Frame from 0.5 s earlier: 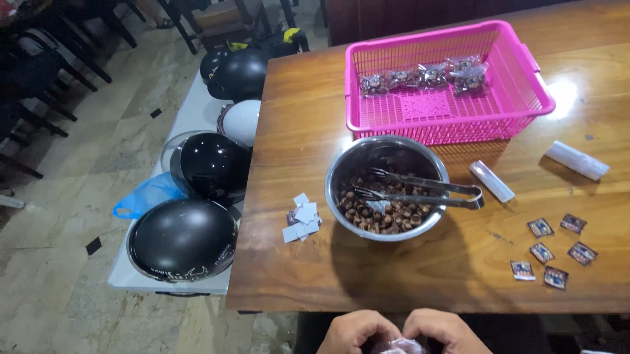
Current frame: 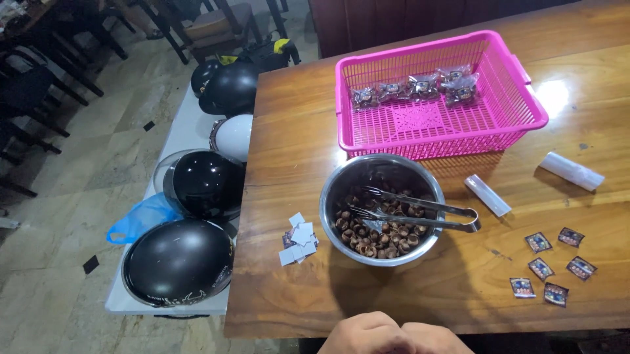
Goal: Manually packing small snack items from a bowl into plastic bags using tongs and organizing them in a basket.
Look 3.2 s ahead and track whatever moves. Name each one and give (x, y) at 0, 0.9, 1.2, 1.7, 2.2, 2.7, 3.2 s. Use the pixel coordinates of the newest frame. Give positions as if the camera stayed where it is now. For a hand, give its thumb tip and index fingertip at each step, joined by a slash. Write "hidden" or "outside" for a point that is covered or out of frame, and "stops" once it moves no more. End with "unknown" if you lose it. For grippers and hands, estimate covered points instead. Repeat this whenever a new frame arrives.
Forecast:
small clear plastic bag of snacks: outside outside (393, 325) (438, 287) (442, 285) (429, 254) (399, 235)
pile of white paper labels: (298, 240) (298, 240) (298, 240) (304, 236) (312, 238) (342, 275) (351, 285)
steel bowl of brown snacks: (382, 209) (382, 209) (382, 209) (382, 209) (382, 209) (374, 207) (343, 198)
left hand: (412, 353)/outside (367, 340)/(375, 326) (327, 288)/(332, 281) (319, 255)/(306, 214) (317, 245)/(318, 219) (348, 281)/(352, 258) (370, 303)/(357, 303)
right hand: (405, 341)/outside outside (415, 348)/(418, 347) (439, 312)/(440, 306) (437, 310)/(438, 307) (426, 264)/(427, 270) (400, 251)/(401, 251)

